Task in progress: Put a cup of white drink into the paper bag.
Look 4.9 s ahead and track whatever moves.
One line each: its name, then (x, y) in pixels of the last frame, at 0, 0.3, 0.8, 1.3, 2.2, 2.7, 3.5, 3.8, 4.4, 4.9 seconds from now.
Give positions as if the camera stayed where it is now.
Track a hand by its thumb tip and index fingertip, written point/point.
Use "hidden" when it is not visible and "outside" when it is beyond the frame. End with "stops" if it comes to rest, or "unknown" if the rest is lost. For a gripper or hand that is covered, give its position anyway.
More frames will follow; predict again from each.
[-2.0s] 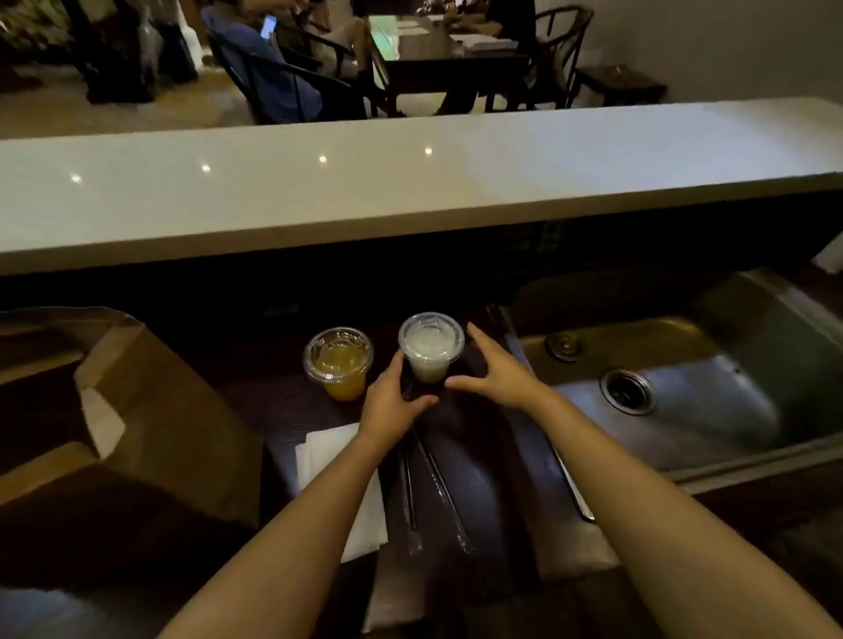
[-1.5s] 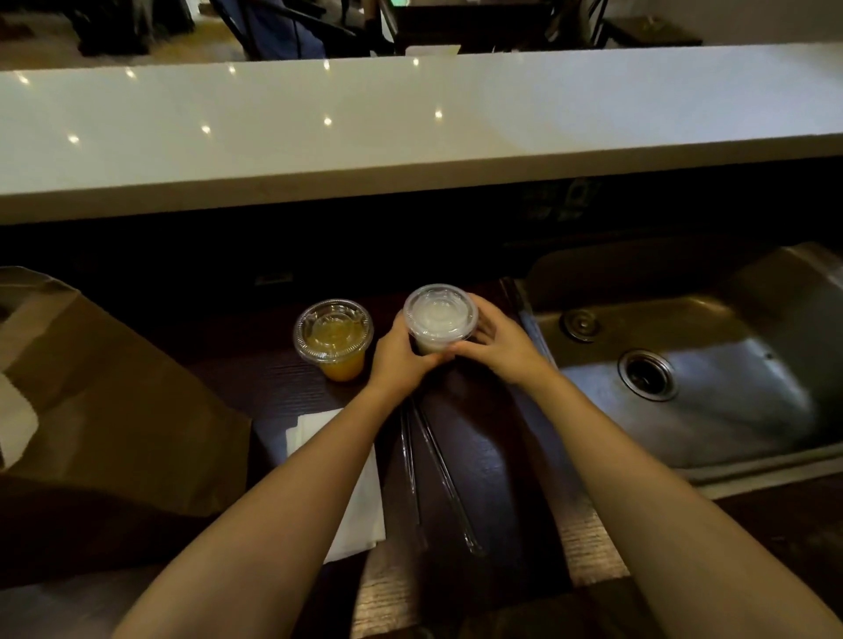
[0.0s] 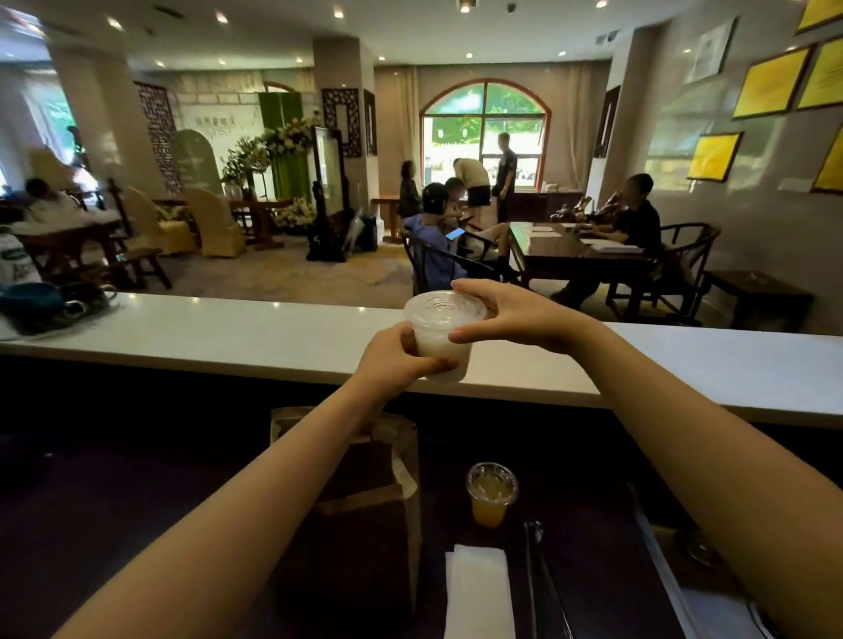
lidded cup of white drink: (444, 335) (391, 352) (326, 373) (317, 411) (313, 504) (297, 524) (294, 533) (298, 529) (305, 518) (305, 518)
left hand: (457, 362)/(438, 334) (401, 378)/(387, 344) (332, 398)/(333, 363) (308, 442)/(328, 393) (271, 504)/(293, 408) (242, 508)/(270, 420) (248, 511)/(277, 422) (248, 510)/(279, 419) (238, 498)/(278, 409) (326, 444)/(337, 379)
right hand: (447, 333)/(449, 288) (389, 352)/(394, 315) (312, 375)/(331, 325) (301, 425)/(321, 382) (318, 522)/(322, 465) (295, 554)/(308, 484) (285, 570)/(304, 495) (297, 563)/(318, 488) (349, 522)/(355, 447) (399, 462)/(405, 387)

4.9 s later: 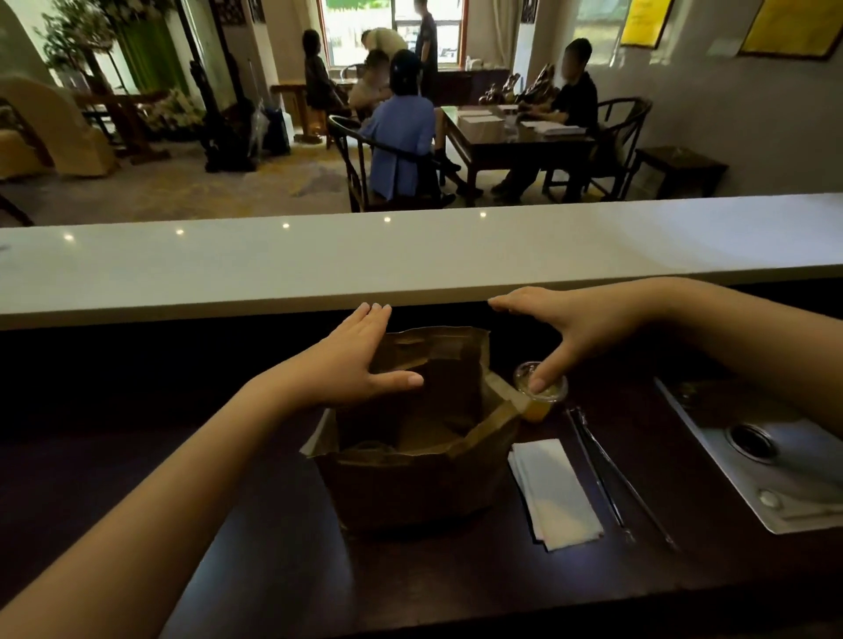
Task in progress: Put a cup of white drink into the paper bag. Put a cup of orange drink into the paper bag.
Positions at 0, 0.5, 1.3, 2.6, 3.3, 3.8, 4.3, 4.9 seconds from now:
lidded cup of orange drink: (539, 391) (539, 391) (541, 386) (528, 236) (389, 334) (398, 409) (429, 433) (427, 445)
left hand: (426, 379)/(396, 300) (619, 450)/(559, 406) (548, 411)/(521, 386) (530, 274)/(495, 225) (400, 377)/(377, 318) (396, 449)/(352, 338) (414, 465)/(369, 345) (433, 462)/(391, 347)
right hand: (526, 383)/(484, 297) (598, 409)/(597, 344) (547, 414)/(540, 369) (534, 252)/(491, 177) (388, 349)/(360, 280) (407, 433)/(373, 362) (439, 463)/(413, 389) (432, 475)/(419, 409)

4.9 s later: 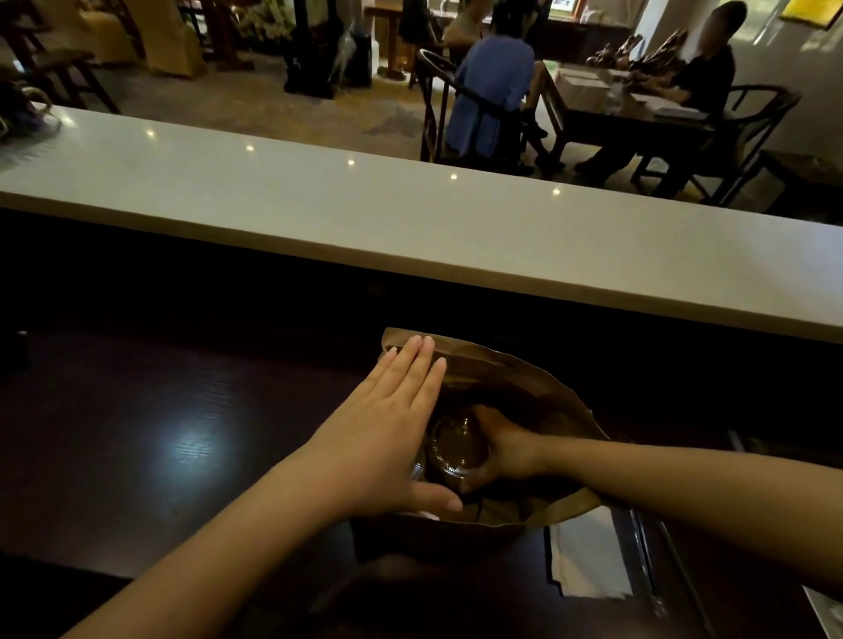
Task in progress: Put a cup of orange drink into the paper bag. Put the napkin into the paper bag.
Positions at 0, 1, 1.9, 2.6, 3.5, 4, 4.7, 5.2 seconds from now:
white paper napkins: (589, 548) (589, 548) (589, 548) (583, 513) (577, 327) (477, 360) (448, 428) (426, 449)
left hand: (470, 491)/(450, 341) (432, 453)/(419, 313) (671, 485)/(669, 469) (583, 547)/(575, 520) (550, 306)/(537, 303) (466, 326)/(473, 313) (439, 391)/(444, 325) (431, 451)/(432, 332)
right hand: (456, 482)/(456, 402) (520, 437)/(489, 340) (640, 502)/(629, 471) (606, 541)/(592, 521) (571, 289)/(552, 268) (493, 302)/(478, 288) (446, 398)/(441, 389) (435, 445)/(430, 412)

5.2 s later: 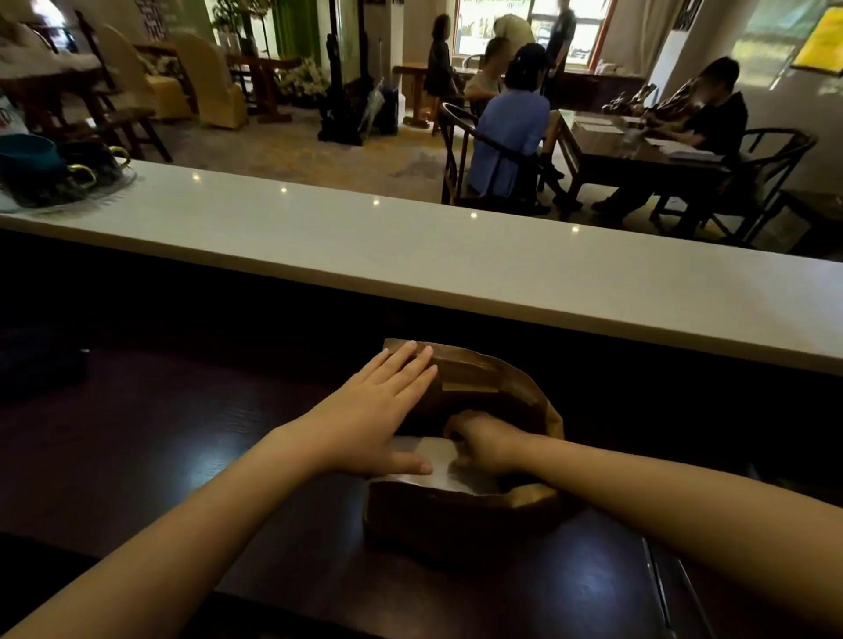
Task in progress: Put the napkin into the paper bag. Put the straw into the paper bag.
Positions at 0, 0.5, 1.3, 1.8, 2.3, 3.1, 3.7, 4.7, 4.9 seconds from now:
wrapped black straws: (672, 584) (672, 584) (672, 584) (664, 558) (730, 478) (535, 262) (448, 377) (442, 450) (447, 453)
left hand: (441, 459)/(444, 352) (430, 460)/(436, 340) (675, 487)/(678, 471) (662, 529)/(638, 520) (724, 446)/(723, 425) (507, 190)/(504, 167) (404, 352)/(382, 300) (418, 439)/(415, 332) (422, 427)/(407, 325)
right hand: (448, 462)/(443, 431) (480, 469)/(462, 389) (687, 517)/(698, 504) (679, 589)/(670, 557) (723, 535)/(706, 527) (527, 302)/(519, 274) (462, 397)/(456, 390) (459, 484)/(440, 423) (481, 469)/(460, 392)

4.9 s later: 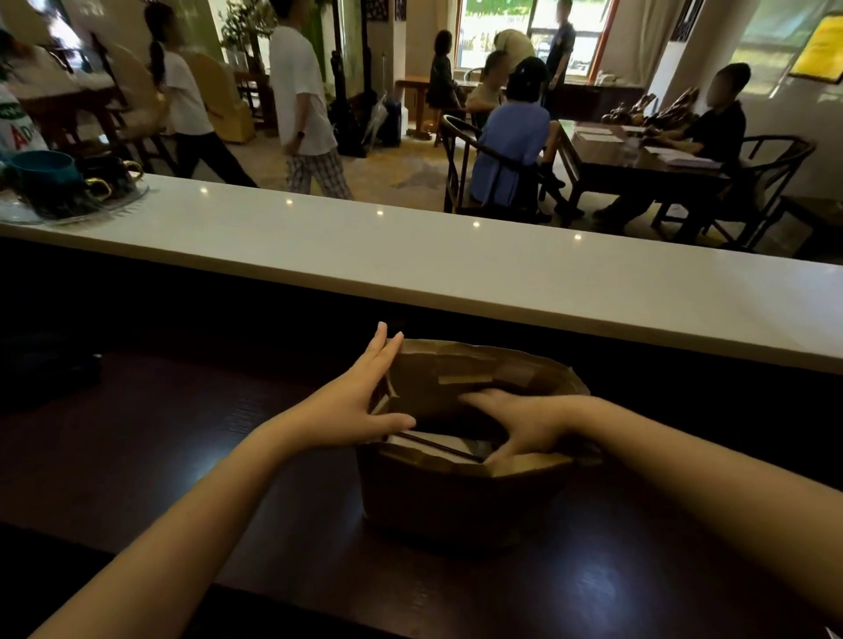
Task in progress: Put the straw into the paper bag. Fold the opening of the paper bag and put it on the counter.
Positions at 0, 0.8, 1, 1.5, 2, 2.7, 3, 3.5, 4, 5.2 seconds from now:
brown paper bag: (472, 455) (459, 447) (455, 448) (463, 447) (460, 445) (458, 449) (449, 452) (461, 442) (456, 456) (460, 465)
left hand: (418, 419)/(403, 324) (392, 411)/(399, 389) (393, 417)/(399, 390) (401, 408)/(425, 393) (390, 411)/(408, 395) (395, 405)/(417, 383) (400, 412)/(398, 411) (400, 445)/(398, 391) (384, 423)/(423, 382) (394, 376)/(403, 362)
right hand: (476, 462)/(456, 389) (534, 439)/(525, 410) (532, 435)/(521, 401) (546, 431)/(518, 393) (549, 424)/(557, 418) (529, 430)/(516, 428) (527, 440)/(514, 439) (534, 433)/(523, 432) (533, 425)/(535, 431) (548, 394)/(536, 390)

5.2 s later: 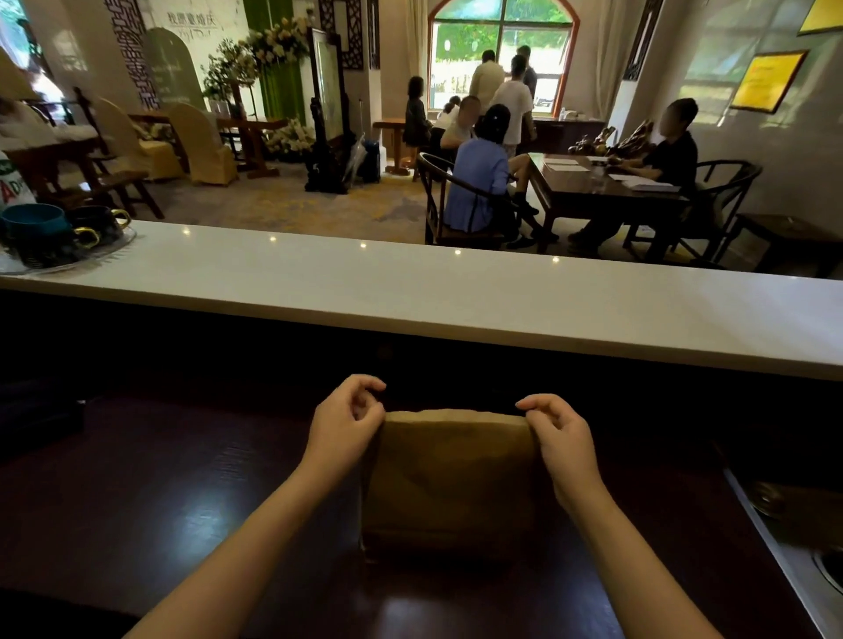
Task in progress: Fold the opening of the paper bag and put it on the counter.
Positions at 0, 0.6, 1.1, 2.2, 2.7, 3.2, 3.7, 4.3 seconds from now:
brown paper bag: (449, 485) (455, 488) (460, 484) (454, 466) (519, 247) (518, 217) (515, 235) (516, 234)
left hand: (380, 402)/(389, 388) (415, 423)/(423, 417) (405, 407)/(422, 398) (397, 372)/(408, 397) (448, 104)/(462, 127) (476, 115)/(483, 134) (473, 139)/(478, 162) (489, 144)/(489, 142)
right hand: (528, 410)/(516, 407) (515, 424)/(514, 435) (525, 398)/(528, 430) (544, 371)/(530, 406) (630, 95)/(597, 135) (595, 122)/(575, 151) (582, 149)/(567, 163) (583, 144)/(578, 164)

